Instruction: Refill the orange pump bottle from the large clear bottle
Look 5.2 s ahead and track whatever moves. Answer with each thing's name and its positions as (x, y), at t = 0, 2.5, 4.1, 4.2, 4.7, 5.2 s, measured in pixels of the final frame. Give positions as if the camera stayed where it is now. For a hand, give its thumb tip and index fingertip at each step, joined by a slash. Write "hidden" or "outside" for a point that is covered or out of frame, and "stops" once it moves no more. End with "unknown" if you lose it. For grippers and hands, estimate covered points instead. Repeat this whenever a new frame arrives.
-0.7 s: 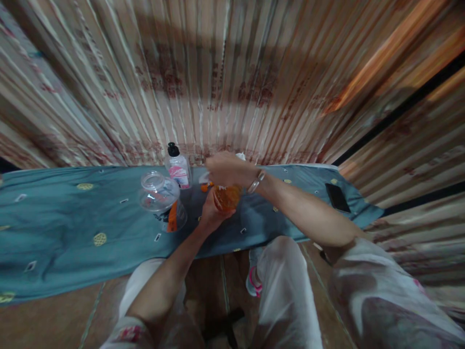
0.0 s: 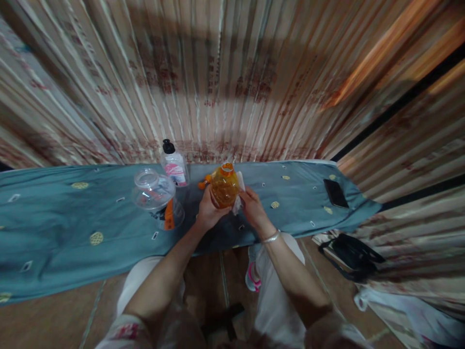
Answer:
orange pump head with tube: (207, 180) (207, 180) (209, 171) (213, 164) (334, 95) (363, 99)

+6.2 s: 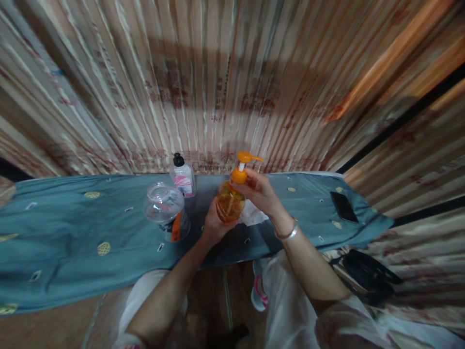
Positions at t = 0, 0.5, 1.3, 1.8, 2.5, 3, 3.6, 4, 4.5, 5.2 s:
right hand: (223, 187)/(232, 181) (228, 188)/(230, 176) (227, 193)/(229, 174) (224, 191)/(229, 175) (223, 188)/(231, 167) (221, 190)/(230, 168) (223, 189)/(233, 169) (223, 191)/(230, 170) (222, 190)/(228, 177) (221, 189)/(230, 175)

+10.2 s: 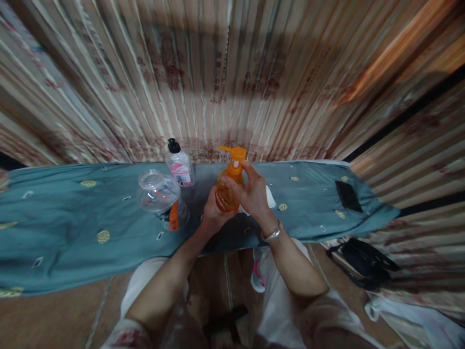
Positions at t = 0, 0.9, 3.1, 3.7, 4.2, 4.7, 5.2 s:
orange translucent bottle: (229, 191) (227, 187) (257, 159) (257, 159) (258, 159) (265, 161) (265, 160)
orange pump head with tube: (235, 165) (229, 157) (270, 132) (271, 130) (272, 131) (281, 134) (280, 134)
left hand: (240, 210)/(224, 191) (231, 207)/(218, 183) (254, 175)/(247, 156) (229, 199)/(236, 189) (235, 185)/(239, 164) (251, 186)/(257, 159) (241, 203)/(245, 180)
right hand: (215, 178)/(228, 164) (219, 196)/(228, 179) (257, 164)/(266, 152) (262, 180)/(271, 171) (249, 167)/(259, 155) (257, 169)/(261, 163) (261, 176)/(269, 169)

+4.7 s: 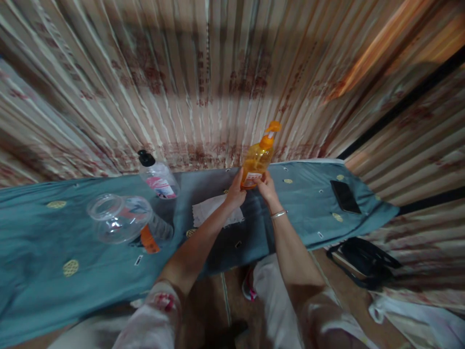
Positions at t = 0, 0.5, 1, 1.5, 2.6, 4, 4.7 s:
small clear bottle with pink label: (160, 180) (160, 180) (160, 180) (160, 180) (196, 205) (201, 213) (200, 214)
black bottle cap: (146, 158) (146, 158) (146, 158) (146, 158) (197, 177) (195, 183) (195, 186)
left hand: (243, 193)/(247, 163) (232, 213)/(235, 187) (199, 254)/(208, 249) (214, 247)/(219, 247) (214, 218)/(186, 191) (208, 230)/(195, 202) (206, 232)/(194, 204)
right hand: (248, 174)/(252, 167) (253, 181)/(262, 172) (225, 199)/(225, 195) (175, 188)/(176, 168) (175, 208)/(191, 183) (193, 191)/(208, 186) (193, 190)/(198, 182)

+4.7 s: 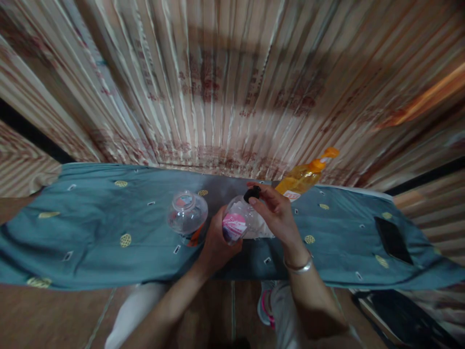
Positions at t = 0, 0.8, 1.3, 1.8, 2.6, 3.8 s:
black bottle cap: (252, 195) (253, 194) (255, 195) (255, 195) (256, 196) (243, 243)
left hand: (236, 238)/(230, 207) (235, 235)/(229, 207) (234, 235)/(229, 207) (234, 236)/(228, 207) (234, 236)/(228, 207) (235, 232)/(224, 199)
right hand: (244, 197)/(244, 189) (239, 200)/(247, 191) (242, 198)/(247, 187) (241, 200)/(247, 187) (245, 199)/(248, 188) (236, 252)/(231, 240)

